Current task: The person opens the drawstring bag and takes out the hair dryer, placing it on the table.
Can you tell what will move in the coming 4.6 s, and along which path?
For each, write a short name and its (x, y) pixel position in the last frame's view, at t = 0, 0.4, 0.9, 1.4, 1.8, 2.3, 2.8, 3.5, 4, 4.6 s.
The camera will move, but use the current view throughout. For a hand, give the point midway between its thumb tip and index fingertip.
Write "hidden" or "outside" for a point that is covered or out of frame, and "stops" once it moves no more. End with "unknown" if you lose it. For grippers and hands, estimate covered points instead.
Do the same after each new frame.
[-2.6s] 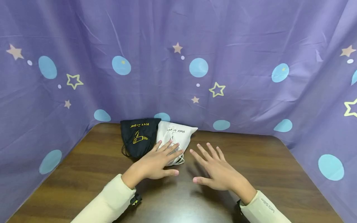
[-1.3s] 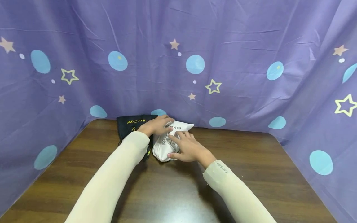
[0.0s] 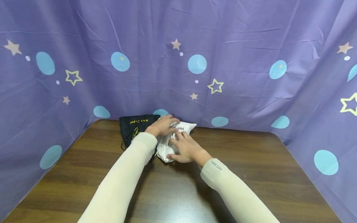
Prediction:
white drawstring bag: (172, 139) (175, 141) (179, 144) (184, 146) (188, 148) (192, 150) (198, 151) (205, 154) (209, 155) (210, 155)
left hand: (175, 126) (177, 128) (182, 130) (187, 131) (191, 133) (195, 134) (200, 135) (208, 137) stops
right hand: (164, 149) (167, 152) (174, 156) (179, 158) (184, 160) (189, 163) (196, 165) (205, 167) (210, 169) (211, 173)

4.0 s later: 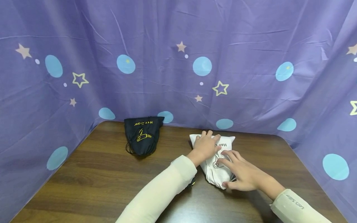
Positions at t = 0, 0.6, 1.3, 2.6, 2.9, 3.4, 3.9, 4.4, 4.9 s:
white drawstring bag: (214, 158) (215, 157) (215, 157) (215, 143) (217, 140) (220, 137) stops
left hand: (217, 141) (214, 141) (207, 149) (213, 151) (213, 146) (214, 136) stops
right hand: (215, 172) (216, 176) (216, 173) (218, 144) (219, 142) (221, 137) stops

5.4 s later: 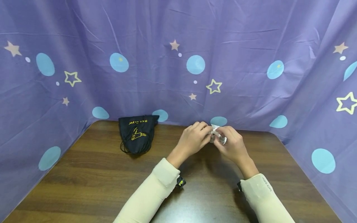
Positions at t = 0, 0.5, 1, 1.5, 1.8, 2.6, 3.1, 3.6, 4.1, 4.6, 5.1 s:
left hand: (207, 132) (207, 133) (206, 132) (203, 130) (202, 131) (201, 131) (200, 131) (197, 132) (196, 132) (195, 132) (193, 132)
right hand: (213, 133) (213, 134) (214, 134) (215, 134) (216, 133) (214, 133) (214, 134) (214, 134) (216, 135) (218, 135) (220, 135)

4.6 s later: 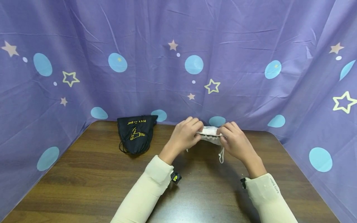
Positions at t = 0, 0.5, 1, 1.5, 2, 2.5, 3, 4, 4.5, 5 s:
left hand: (193, 132) (191, 131) (189, 132) (188, 131) (187, 129) (186, 130) (186, 130) (185, 131) (186, 134) (186, 141)
right hand: (216, 134) (219, 135) (220, 135) (221, 134) (222, 135) (225, 134) (226, 134) (227, 134) (227, 136) (228, 144)

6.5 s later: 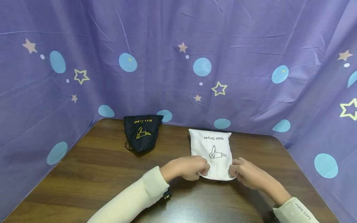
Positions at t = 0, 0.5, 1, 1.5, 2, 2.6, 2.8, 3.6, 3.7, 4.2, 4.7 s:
dark hair dryer: hidden (220, 180) (220, 180) (219, 175) (219, 169) hidden hidden (225, 164) (227, 162) (230, 157) (229, 158)
left hand: (195, 174) (196, 165) (197, 163) (197, 161) (198, 160) (198, 160) (199, 160) (186, 142) (184, 144) (179, 147) (178, 146)
right hand: (234, 175) (232, 174) (216, 183) (214, 174) (211, 167) (209, 165) (212, 165) (224, 164) (224, 163) (224, 157) (225, 158)

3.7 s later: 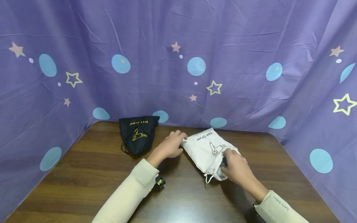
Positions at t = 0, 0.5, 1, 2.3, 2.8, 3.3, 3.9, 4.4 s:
dark hair dryer: (224, 161) (227, 156) (226, 157) (232, 159) (233, 159) (236, 161) (239, 163) (236, 163)
right hand: (221, 162) (220, 157) (222, 158) (228, 159) (228, 159) (231, 161) (235, 164) (230, 164)

